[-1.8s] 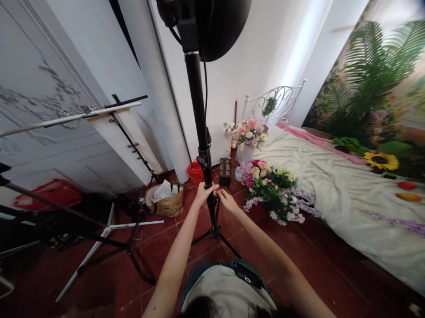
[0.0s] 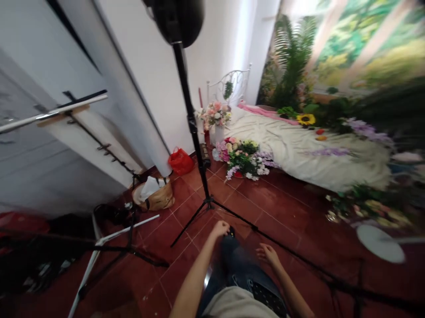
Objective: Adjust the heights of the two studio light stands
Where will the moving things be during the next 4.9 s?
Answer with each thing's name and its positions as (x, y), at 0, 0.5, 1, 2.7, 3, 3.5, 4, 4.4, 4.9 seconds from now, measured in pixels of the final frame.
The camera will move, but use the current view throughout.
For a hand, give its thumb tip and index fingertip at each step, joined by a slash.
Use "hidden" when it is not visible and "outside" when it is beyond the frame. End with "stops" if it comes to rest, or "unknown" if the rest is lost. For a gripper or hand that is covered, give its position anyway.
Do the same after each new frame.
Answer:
light stand with black ZHEYU LED light: (379, 296) (379, 296) (379, 296) hidden hidden outside outside outside outside
left hand: (229, 225)/(229, 227) (330, 259)/(321, 258) outside outside outside outside outside outside outside
right hand: (260, 243)/(261, 244) (349, 301)/(344, 301) outside unknown

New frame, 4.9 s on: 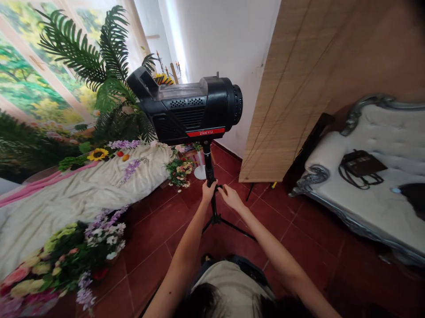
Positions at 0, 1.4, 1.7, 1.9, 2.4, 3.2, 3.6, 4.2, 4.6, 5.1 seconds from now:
light stand with black ZHEYU LED light: (209, 166) (210, 168) (213, 173) (214, 175) (211, 183) hidden hidden hidden hidden hidden
left hand: (217, 181)/(215, 183) (219, 181)/(216, 182) (221, 198)/(215, 195) (219, 225)/(217, 224) unknown
right hand: (220, 189)/(222, 192) (223, 184)/(222, 196) (225, 185)/(225, 198) (226, 187)/(226, 200) (199, 230)/(203, 237) outside outside unknown

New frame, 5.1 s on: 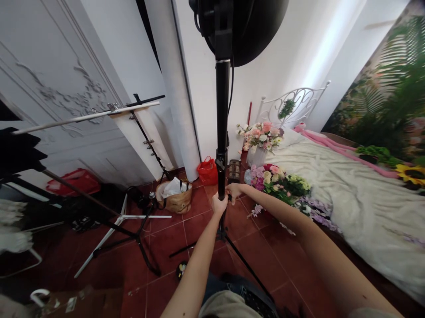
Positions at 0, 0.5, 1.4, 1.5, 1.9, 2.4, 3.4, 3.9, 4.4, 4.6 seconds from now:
light stand with black dome lamp: (222, 157) (222, 154) (222, 156) (222, 155) (222, 156) (222, 154) (221, 169) (221, 177) stops
left hand: (228, 196)/(226, 196) (228, 195)/(226, 198) (228, 195)/(227, 196) (228, 195)/(227, 196) (228, 195)/(226, 197) (227, 196)/(226, 197) (228, 205)/(225, 198) (227, 203)/(225, 200) unknown
right hand: (233, 206)/(228, 196) (232, 198)/(230, 196) (233, 202)/(230, 197) (234, 201)/(231, 197) (233, 201)/(229, 197) (210, 170)/(222, 152) (213, 181)/(221, 170) (215, 194)/(222, 182) (214, 196)/(225, 187) (220, 207)/(228, 192)

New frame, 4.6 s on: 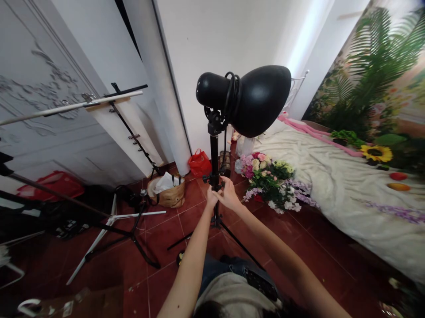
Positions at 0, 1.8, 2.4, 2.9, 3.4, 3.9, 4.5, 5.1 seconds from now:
light stand with black dome lamp: (214, 164) (215, 166) (216, 167) (217, 173) (217, 183) stops
left hand: (221, 189)/(218, 187) (223, 190)/(220, 186) (223, 190)/(220, 187) (220, 196)/(217, 190) outside outside unknown

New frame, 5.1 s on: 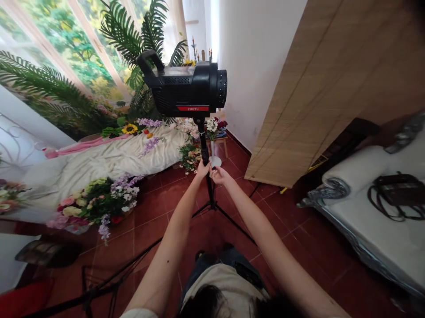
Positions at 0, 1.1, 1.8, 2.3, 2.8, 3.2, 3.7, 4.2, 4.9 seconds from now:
light stand with black ZHEYU LED light: (204, 148) (207, 149) (206, 150) (207, 148) (208, 145) (208, 137) (208, 129) (207, 133) (207, 133)
right hand: (213, 167)/(212, 167) (213, 171)/(211, 164) (199, 160)/(202, 155) (199, 157)/(201, 153) (198, 154)/(200, 149) (195, 143)/(198, 138) (193, 137)/(197, 132) (192, 138)/(197, 133) (214, 171)/(212, 166)

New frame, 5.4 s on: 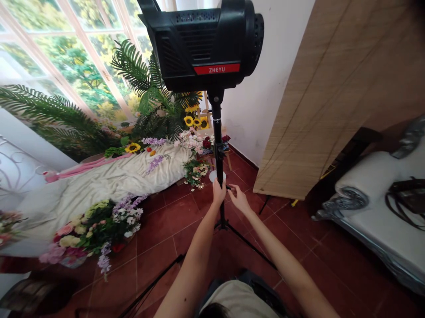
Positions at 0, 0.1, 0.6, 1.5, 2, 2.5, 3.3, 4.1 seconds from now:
light stand with black ZHEYU LED light: (218, 148) (218, 148) (219, 148) (220, 149) (220, 149) (221, 147) (222, 155) outside
left hand: (225, 180)/(223, 180) (225, 180)/(223, 179) (225, 180)/(222, 180) (225, 180)/(223, 179) (226, 180)/(223, 179) (228, 180)/(224, 177) (220, 272)/(221, 274) outside
right hand: (230, 191)/(229, 186) (229, 189)/(230, 185) (229, 185)/(228, 186) (229, 190)/(232, 191) (230, 188)/(230, 191) (233, 186)/(231, 194) (235, 198)/(230, 202) outside

